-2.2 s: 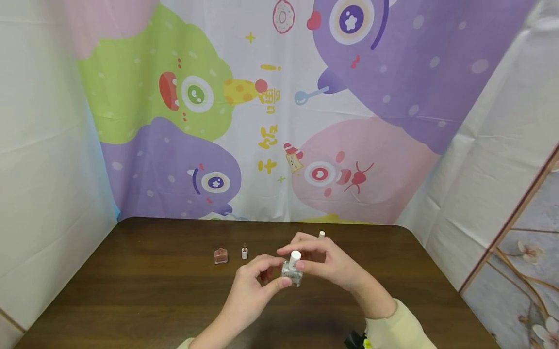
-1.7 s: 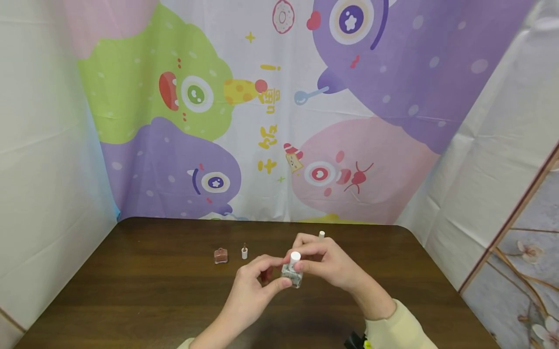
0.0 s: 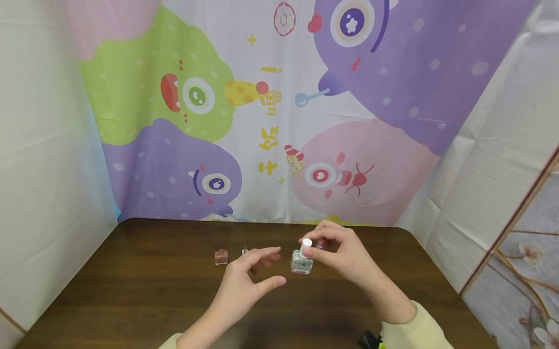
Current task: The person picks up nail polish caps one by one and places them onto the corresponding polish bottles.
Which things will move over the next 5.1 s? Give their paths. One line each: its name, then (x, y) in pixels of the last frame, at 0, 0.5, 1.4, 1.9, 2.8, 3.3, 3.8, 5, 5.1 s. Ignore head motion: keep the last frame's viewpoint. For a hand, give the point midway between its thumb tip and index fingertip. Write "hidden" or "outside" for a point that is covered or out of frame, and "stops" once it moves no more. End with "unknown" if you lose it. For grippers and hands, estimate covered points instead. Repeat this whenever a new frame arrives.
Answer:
pale green nail polish bottle with white cap: (302, 260) (323, 245) (330, 246) (331, 251) (333, 255) (333, 259) stops
left hand: (281, 261) (251, 249) (223, 238) (221, 240) (221, 250) stops
right hand: (301, 244) (318, 232) (326, 234) (326, 238) (330, 243) (329, 246) (328, 250) (312, 233) (308, 231)

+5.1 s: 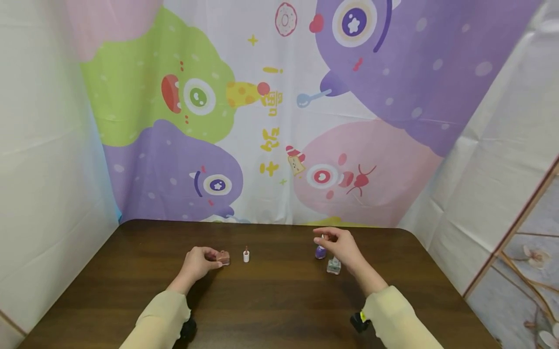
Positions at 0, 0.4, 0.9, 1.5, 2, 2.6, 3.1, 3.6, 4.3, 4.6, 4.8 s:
white cap with pink brush: (246, 256) (246, 256) (246, 256) (246, 256) (246, 256) (247, 256) (246, 256) (246, 256) (252, 253) (261, 246) (266, 243)
right hand: (310, 233) (296, 229) (281, 229) (266, 237) (256, 244) (245, 251) (244, 252) (244, 252) (250, 248) (259, 242) (263, 240)

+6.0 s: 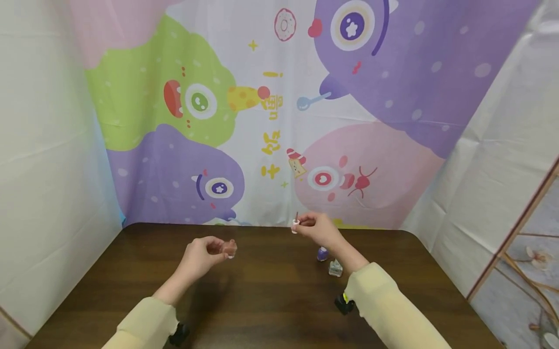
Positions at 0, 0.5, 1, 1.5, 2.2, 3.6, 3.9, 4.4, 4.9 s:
pink nail polish bottle: (230, 249) (236, 244) (244, 239) (257, 240) (277, 249) (284, 271) (283, 274) stops
white cap with pink brush: (295, 225) (310, 214) (324, 206) (330, 206) (329, 214) (318, 244) (316, 250) (313, 255) (311, 258)
left hand: (227, 247) (233, 243) (240, 237) (252, 238) (272, 246) (280, 267) stops
right hand: (291, 224) (304, 215) (316, 206) (322, 206) (324, 213) (311, 241) (309, 246) (306, 251) (304, 254)

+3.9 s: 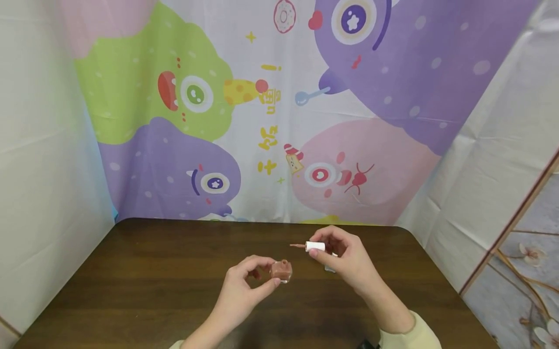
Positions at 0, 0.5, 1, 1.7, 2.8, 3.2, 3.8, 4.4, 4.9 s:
white cap with pink brush: (314, 247) (311, 252) (310, 255) (307, 260) (300, 264) (299, 264) (298, 261) (295, 258) (293, 256)
right hand: (307, 243) (304, 249) (302, 252) (300, 257) (294, 261) (292, 262) (292, 260) (290, 260) (286, 257)

